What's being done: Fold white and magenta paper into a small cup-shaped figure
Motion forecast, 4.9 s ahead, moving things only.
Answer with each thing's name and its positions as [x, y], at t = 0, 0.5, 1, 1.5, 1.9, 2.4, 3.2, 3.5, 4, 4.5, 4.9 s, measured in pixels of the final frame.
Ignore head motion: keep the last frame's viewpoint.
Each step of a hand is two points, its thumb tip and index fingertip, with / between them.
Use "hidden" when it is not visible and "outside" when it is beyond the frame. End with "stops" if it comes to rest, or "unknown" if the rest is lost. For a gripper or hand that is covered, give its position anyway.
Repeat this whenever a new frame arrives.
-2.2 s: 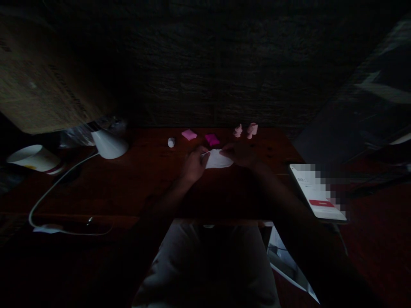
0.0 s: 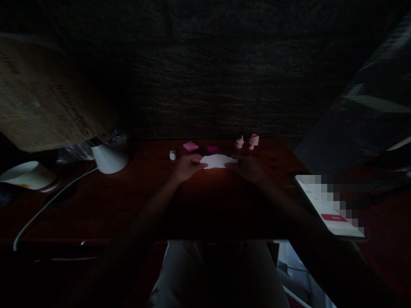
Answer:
left hand: [207, 166]/[205, 165] [210, 163]/[210, 163] [212, 161]/[212, 157] [213, 162]/[213, 159] [211, 160]/[213, 160] [209, 161]/[208, 166] [210, 160]/[211, 160] [210, 159]/[215, 157] [210, 157]/[214, 154] [209, 157]/[216, 149] [208, 157]/[216, 152]
right hand: [227, 165]/[225, 161] [225, 163]/[222, 161] [223, 161]/[220, 159] [219, 162]/[215, 159] [217, 162]/[214, 159] [216, 165]/[213, 163] [217, 165]/[214, 160] [218, 164]/[212, 158] stops

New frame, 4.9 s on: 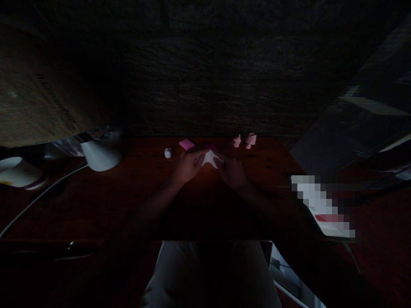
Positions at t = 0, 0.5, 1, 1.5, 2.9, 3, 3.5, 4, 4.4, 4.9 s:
flat white paper piece: [209, 157] [210, 158] [210, 159] [209, 161] [209, 160] [209, 161] [211, 162] [212, 161] [204, 170] [208, 173]
left hand: [204, 156]/[212, 150] [204, 156]/[210, 149] [205, 158]/[211, 152] [204, 157]/[209, 152] [205, 156]/[210, 154] [205, 156]/[209, 154] [204, 156]/[209, 154] [206, 156]/[211, 155] [201, 147]/[205, 155] [209, 164]/[205, 169]
right hand: [215, 160]/[209, 153] [215, 159]/[209, 151] [215, 159]/[209, 149] [215, 160]/[208, 149] [213, 161]/[207, 151] [214, 159]/[209, 152] [216, 157]/[212, 159] [216, 156]/[213, 157] [210, 161]/[205, 161] [210, 163]/[209, 162]

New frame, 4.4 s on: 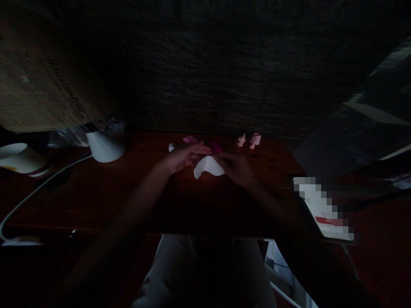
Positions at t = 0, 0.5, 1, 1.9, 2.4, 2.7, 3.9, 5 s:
flat white paper piece: [209, 166] [212, 169] [211, 172] [213, 172] [213, 170] [212, 170] [212, 157] [222, 168]
left hand: [206, 142]/[209, 151] [215, 160]/[210, 165] [211, 163]/[210, 167] [219, 159]/[217, 165] [217, 156]/[214, 164] [215, 159]/[212, 165] [210, 153]/[209, 150] [220, 164]/[222, 164]
right hand: [215, 158]/[210, 158] [215, 159]/[214, 158] [217, 159]/[216, 161] [219, 154]/[217, 153] [220, 154]/[218, 153] [217, 157]/[216, 156] [207, 169]/[211, 159] [224, 166]/[220, 162]

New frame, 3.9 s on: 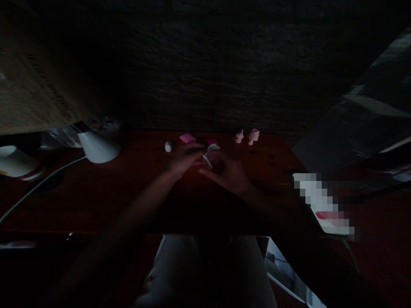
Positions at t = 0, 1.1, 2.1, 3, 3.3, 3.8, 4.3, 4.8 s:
flat white paper piece: [209, 155] [219, 166] [219, 167] [222, 168] [221, 167] [220, 168] [212, 166] [212, 166]
left hand: [207, 150]/[206, 148] [217, 162]/[219, 161] [218, 164]/[219, 159] [223, 165]/[225, 165] [221, 166]/[221, 160] [217, 166]/[219, 166] [209, 151]/[207, 144] [214, 155]/[218, 150]
right hand: [204, 168]/[208, 158] [221, 164]/[218, 160] [223, 164]/[219, 160] [225, 165]/[222, 163] [226, 165]/[222, 164] [225, 166]/[222, 164] [218, 170]/[213, 168] [217, 172]/[211, 167]

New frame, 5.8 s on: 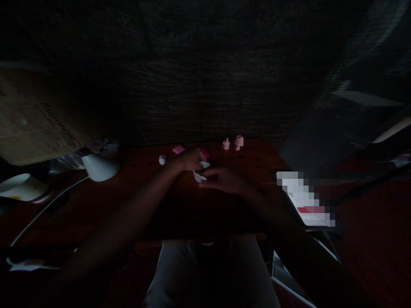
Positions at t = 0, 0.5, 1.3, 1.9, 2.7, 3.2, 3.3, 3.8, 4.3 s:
flat white paper piece: [200, 173] [202, 168] [202, 169] [203, 170] [208, 174] [206, 177] [206, 177] [206, 170] [205, 163]
left hand: [201, 170]/[200, 171] [204, 169]/[207, 165] [200, 168]/[201, 165] [201, 166]/[202, 163] [204, 169]/[207, 165] [205, 171]/[204, 170] [205, 170]/[204, 170] [207, 168]/[208, 167] [201, 162]/[202, 159]
right hand: [201, 181]/[202, 181] [209, 169]/[207, 164] [204, 169]/[205, 168] [206, 168]/[205, 163] [209, 169]/[207, 165] [207, 171]/[205, 166] [206, 171]/[204, 166] [206, 165]/[205, 163] [209, 168]/[208, 165]

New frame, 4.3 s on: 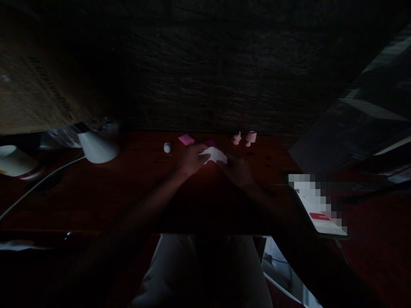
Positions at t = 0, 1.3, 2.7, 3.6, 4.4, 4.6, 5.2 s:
small white paper roll: [167, 147] [167, 147] [167, 147] hidden [206, 137] [208, 136] [213, 145]
left hand: [210, 154]/[211, 151] [207, 159]/[210, 148] [205, 151]/[206, 153] [181, 137]/[177, 137] [209, 146]/[207, 134] [208, 144]/[207, 136] [214, 152]/[215, 142]
right hand: [218, 161]/[217, 158] [217, 160]/[216, 158] [220, 158]/[219, 159] [216, 158]/[218, 153] [210, 137]/[208, 130] [209, 138]/[205, 132] [214, 145]/[210, 141]

